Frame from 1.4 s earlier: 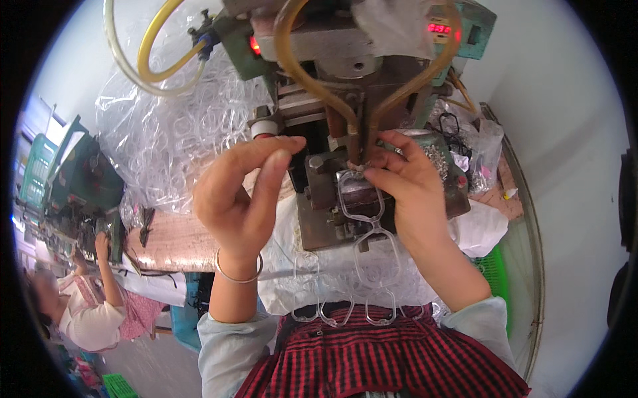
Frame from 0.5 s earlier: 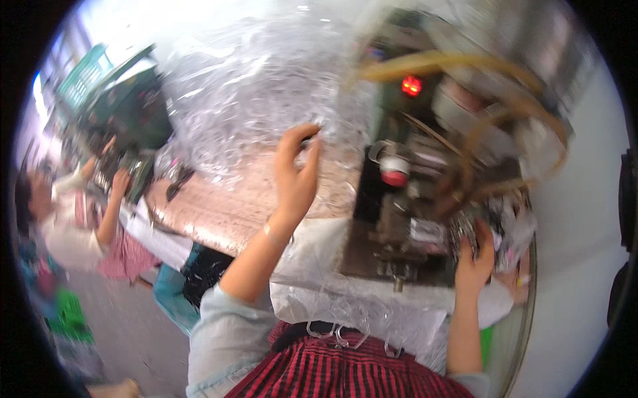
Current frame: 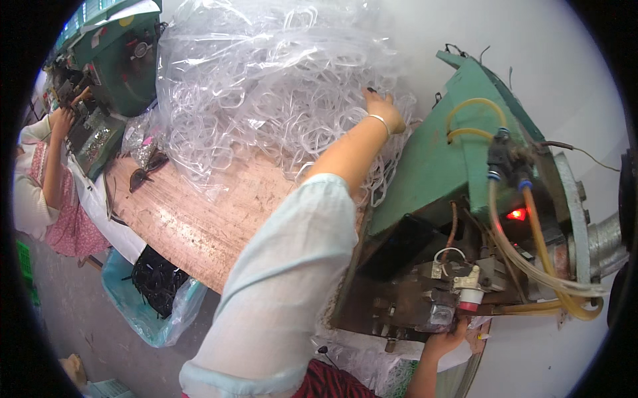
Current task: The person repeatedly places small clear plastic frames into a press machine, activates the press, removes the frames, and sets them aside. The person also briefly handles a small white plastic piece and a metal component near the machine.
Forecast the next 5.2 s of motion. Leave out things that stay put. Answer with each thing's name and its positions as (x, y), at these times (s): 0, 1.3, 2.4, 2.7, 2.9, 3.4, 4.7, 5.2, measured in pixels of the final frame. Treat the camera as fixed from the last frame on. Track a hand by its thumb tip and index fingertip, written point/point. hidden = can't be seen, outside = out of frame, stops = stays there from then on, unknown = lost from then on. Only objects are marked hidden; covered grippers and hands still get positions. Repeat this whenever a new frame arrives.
large clear plastic bag of eyeglass frames: (274, 90) (248, 72) (281, 97) (291, 127) stops
clear plastic eyeglass frame: hidden hidden (237, 226) (237, 226) (246, 209) (235, 226) (434, 348) (434, 348)
left hand: (400, 124)/(391, 114) (306, 88)/(312, 75) (254, 62)/(251, 54) (224, 189)/(210, 180) (251, 211)/(231, 205) (234, 218)/(232, 224) (396, 358)/(390, 354) (277, 192)/(273, 188)
right hand: (450, 320)/(460, 311) (448, 302)/(452, 298) (439, 317)/(444, 310) (443, 313)/(446, 306) (451, 320)/(452, 315) (442, 318)/(448, 314) (451, 316)/(454, 310) (449, 312)/(452, 307)

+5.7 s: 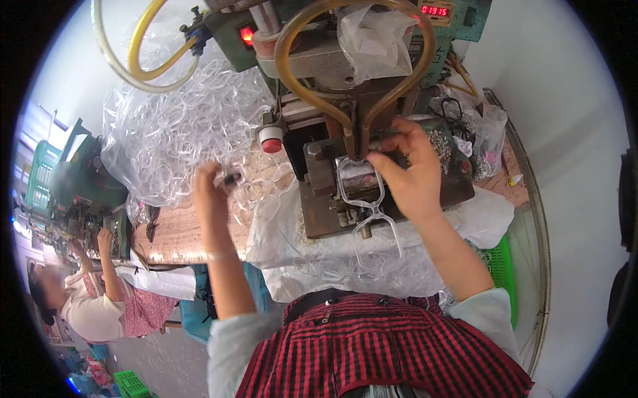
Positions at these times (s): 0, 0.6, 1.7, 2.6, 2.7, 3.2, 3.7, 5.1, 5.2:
clear plastic eyeglass frame: (235, 189) (273, 183) (374, 212) (374, 212) (374, 212) (374, 212) hidden hidden hidden
clear plastic eyeglass frame: hidden hidden hidden hidden hidden (209, 206) (316, 320) (268, 179) (257, 173)
small metal hinge: hidden hidden hidden hidden hidden hidden (356, 154) (381, 153) (358, 155)
left hand: (207, 168)/(213, 162) (279, 192)/(288, 171) (311, 244)/(307, 228) (161, 163)/(162, 165) (169, 187)/(172, 188) (214, 217)/(214, 227) (341, 304)/(345, 294) (269, 187)/(277, 170) (253, 188)/(263, 170)
right hand: (373, 157)/(386, 124) (370, 192)/(380, 146) (441, 177)/(446, 170) (436, 202)/(440, 198) (439, 194)/(442, 188) (457, 190)/(458, 182) (366, 157)/(367, 137) (400, 159)/(404, 138) (366, 163)/(375, 126)

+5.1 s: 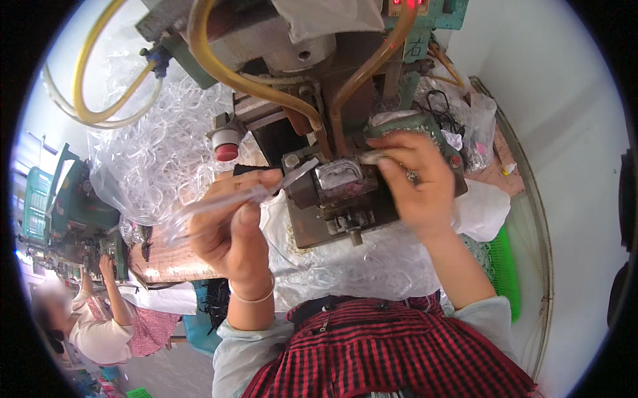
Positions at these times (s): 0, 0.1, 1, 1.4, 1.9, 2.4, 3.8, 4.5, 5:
clear plastic eyeglass frame: (244, 197) (233, 192) (360, 224) (357, 224) (373, 218) (373, 218) hidden hidden hidden
clear plastic eyeglass frame: hidden hidden hidden hidden hidden (230, 203) (357, 222) (365, 220) (365, 220)
clear plastic eyeglass frame: hidden hidden hidden hidden hidden hidden (228, 232) (226, 218) (226, 214)
small metal hinge: (363, 157) (338, 162) hidden hidden hidden hidden hidden hidden hidden
left hand: (241, 209)/(247, 191) (226, 212)/(234, 192) (353, 237)/(366, 229) (353, 239)/(366, 228) (246, 209)/(237, 198) (232, 187)/(234, 172) (362, 235)/(368, 221) (209, 235)/(201, 224) (218, 196)/(217, 202)
right hand: (384, 162)/(386, 139) (347, 170)/(353, 130) (429, 186)/(418, 171) (433, 188)/(437, 182) (420, 147)/(421, 136) (449, 181)/(447, 174) (450, 146)/(448, 138) (420, 157)/(423, 152) (432, 180)/(432, 173)

